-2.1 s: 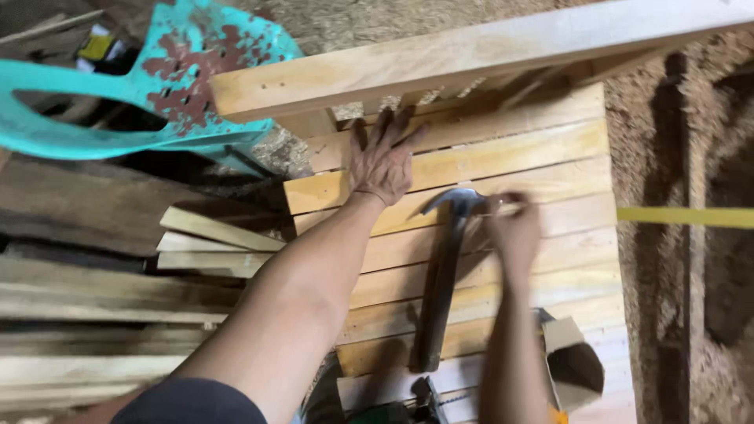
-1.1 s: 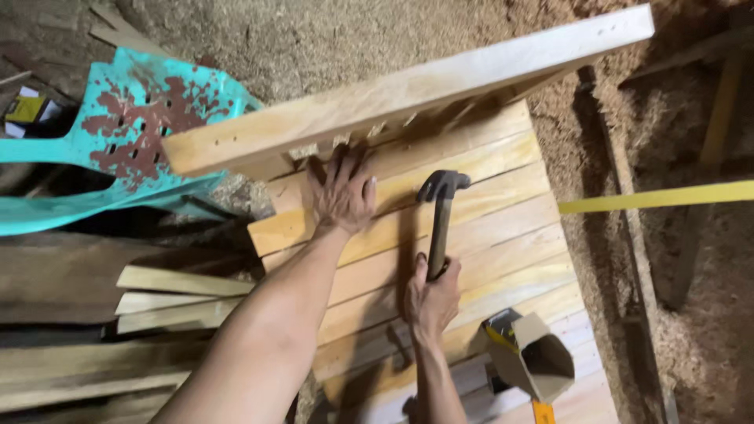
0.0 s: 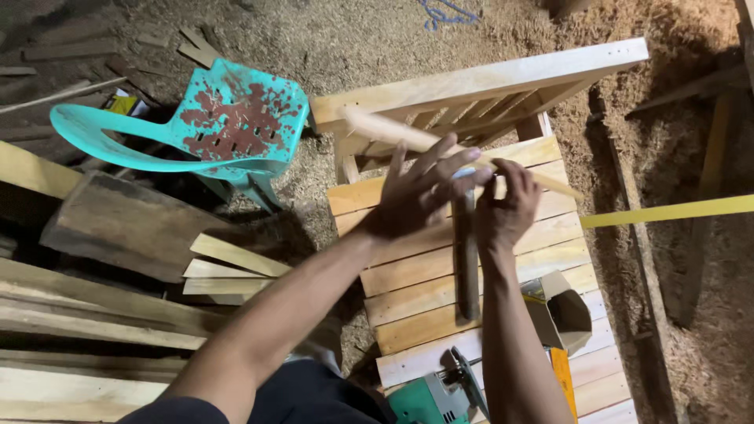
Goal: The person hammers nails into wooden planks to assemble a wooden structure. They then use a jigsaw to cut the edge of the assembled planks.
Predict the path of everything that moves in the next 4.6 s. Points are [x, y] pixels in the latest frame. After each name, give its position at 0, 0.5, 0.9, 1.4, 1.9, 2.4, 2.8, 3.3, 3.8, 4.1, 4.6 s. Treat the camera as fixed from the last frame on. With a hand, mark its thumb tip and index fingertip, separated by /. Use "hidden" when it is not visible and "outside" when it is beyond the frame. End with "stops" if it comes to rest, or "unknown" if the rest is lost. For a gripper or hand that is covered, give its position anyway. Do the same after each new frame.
light wooden slat: [462, 157] [613, 88] [545, 137] [450, 149] [445, 148] [447, 147] [441, 150] stops
left hand: [444, 179]/[477, 170] [481, 204]/[473, 145] [475, 173]/[472, 129] [431, 172]/[422, 136] [420, 170]/[418, 138] [420, 168]/[409, 148] [418, 168]/[410, 146] [414, 167]/[407, 140] [414, 166]/[410, 141] [415, 166]/[412, 141] [417, 165]/[416, 138]
right hand: [487, 172]/[494, 160] [563, 138]/[562, 133] [525, 152]/[515, 146] [505, 149]/[497, 154] [538, 127]/[559, 121] [532, 128]/[541, 120] [525, 128]/[544, 125] [511, 130]/[541, 125] [511, 133]/[543, 127] [513, 131]/[543, 126] [525, 130]/[534, 121]

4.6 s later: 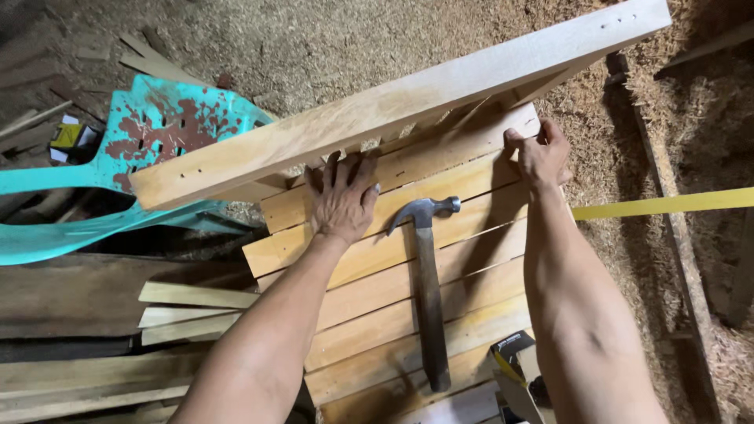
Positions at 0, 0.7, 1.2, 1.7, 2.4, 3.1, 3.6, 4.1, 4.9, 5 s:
claw hammer: [428, 285] [428, 285] [428, 285] [428, 285] [445, 256] [526, 179] [533, 180] [445, 248] [400, 249] [401, 251]
left hand: [376, 189]/[371, 156] [379, 187]/[374, 156] [379, 187]/[374, 156] [379, 189]/[374, 155] [381, 185]/[374, 162] [381, 189]/[374, 163] [382, 189]/[378, 154] [387, 186]/[379, 152] [389, 185]/[389, 163] [390, 180]/[386, 156]
right hand: [514, 128]/[528, 113] [510, 135]/[537, 113] [502, 167]/[537, 153] [517, 121]/[545, 121] [435, 255]/[450, 248] [521, 169]/[511, 180] [523, 179]/[506, 193] [449, 238]/[435, 253] [418, 245]/[413, 259] [421, 247]/[417, 258]

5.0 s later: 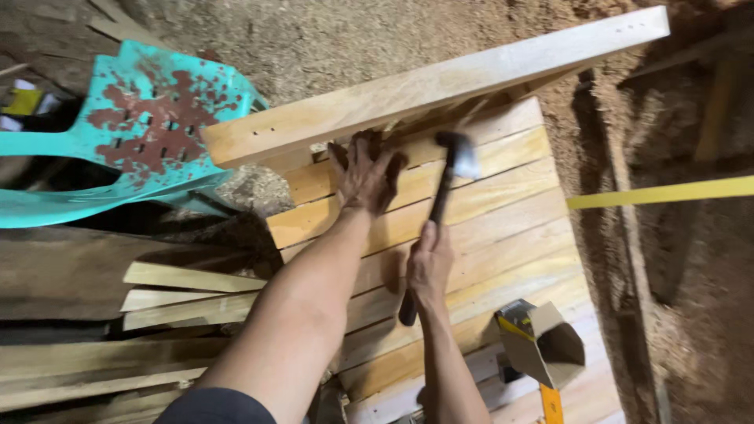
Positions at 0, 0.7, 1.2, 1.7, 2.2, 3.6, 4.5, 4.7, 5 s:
claw hammer: [435, 218] [394, 272] [429, 383] [429, 383] [429, 383] [343, 272] [343, 241] stops
left hand: [401, 160]/[398, 138] [293, 218]/[281, 204] [410, 271]/[411, 258] [488, 318]/[498, 300] [483, 308]/[481, 295] [300, 175]/[308, 168] [276, 172]/[261, 152] [288, 173]/[260, 152] [283, 172]/[261, 149]
right hand: [431, 223]/[423, 235] [402, 246]/[404, 261] [486, 307]/[488, 304] [522, 305]/[532, 298] [525, 309]/[524, 306] [351, 271]/[354, 286] [343, 259]/[351, 262] [339, 254]/[349, 258] [339, 254]/[349, 258]

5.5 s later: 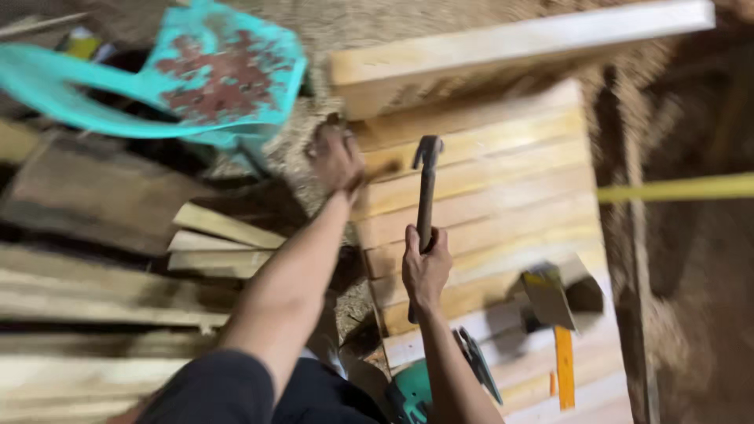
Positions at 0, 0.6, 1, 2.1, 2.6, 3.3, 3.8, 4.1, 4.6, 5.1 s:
claw hammer: [424, 218] [471, 248] [471, 235] [471, 235] [471, 235] [471, 235] [473, 211] [493, 230] stops
green electric jigsaw: [419, 391] [419, 391] [419, 391] [431, 366] [439, 377] outside outside outside outside outside
left hand: [347, 127]/[334, 112] [459, 245]/[462, 226] [487, 289]/[495, 272] [419, 349]/[427, 329] [429, 360]/[426, 325] [405, 333]/[400, 306] [465, 307]/[458, 271] [479, 321]/[480, 294] [436, 388]/[433, 348] outside
right hand: [413, 227]/[422, 234] [468, 262]/[484, 259] [495, 335]/[500, 327] [386, 393]/[410, 368] [396, 406]/[422, 382] outside outside outside outside outside

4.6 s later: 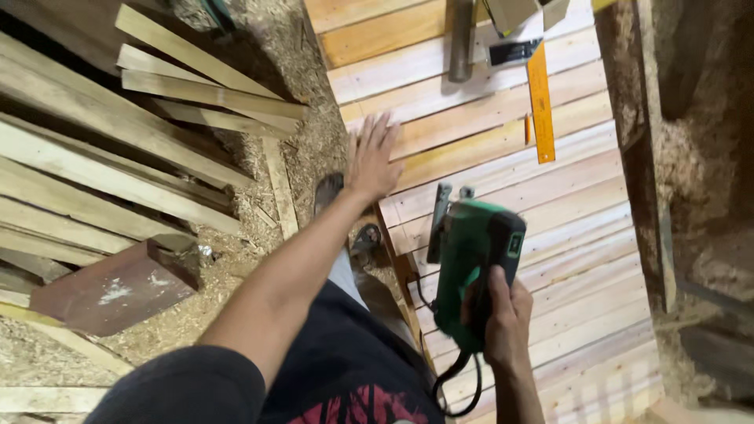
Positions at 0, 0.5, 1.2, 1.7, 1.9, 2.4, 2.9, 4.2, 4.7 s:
green electric jigsaw: [474, 269] [509, 289] [481, 347] [437, 344] [437, 323] [439, 308] [439, 307] [442, 309] [441, 313]
left hand: [405, 162]/[397, 119] [425, 262]/[435, 271] [393, 314]/[400, 311] [364, 200]/[349, 187] [376, 167]/[347, 136] [379, 142]/[355, 111] [381, 146]/[357, 117] [381, 180]/[366, 146] [380, 180]/[366, 147]
right hand: [497, 269]/[474, 291] [541, 303]/[508, 290] [543, 363]/[486, 348] [470, 346]/[442, 347] [467, 334]/[441, 343] [470, 323]/[443, 316] [467, 327]/[444, 320] [474, 334]/[449, 323] [473, 342]/[451, 331]

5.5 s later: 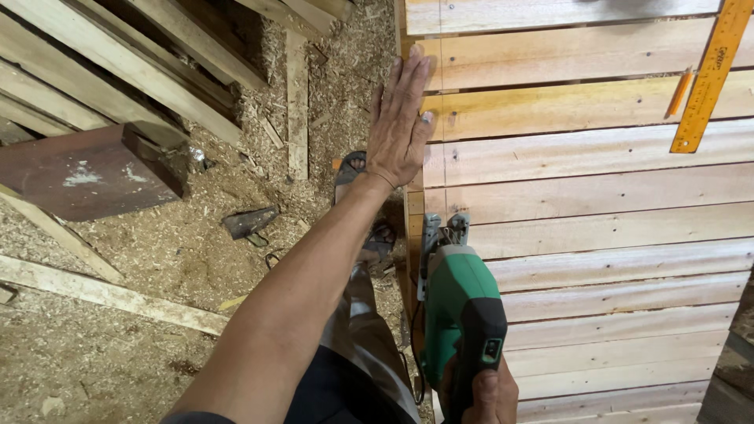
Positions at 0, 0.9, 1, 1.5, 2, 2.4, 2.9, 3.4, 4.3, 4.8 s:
green electric jigsaw: [463, 318] [464, 315] [465, 315] [466, 312] [469, 308] [471, 304] [473, 298] [476, 289] [478, 279] [479, 274]
right hand: [494, 368]/[465, 340] [499, 371]/[468, 342] [497, 369]/[467, 344] [500, 371]/[467, 340] [504, 362]/[470, 338] [509, 363]/[473, 334] [510, 350]/[476, 325] [513, 341]/[476, 317] [518, 328]/[481, 310] [520, 325]/[481, 305]

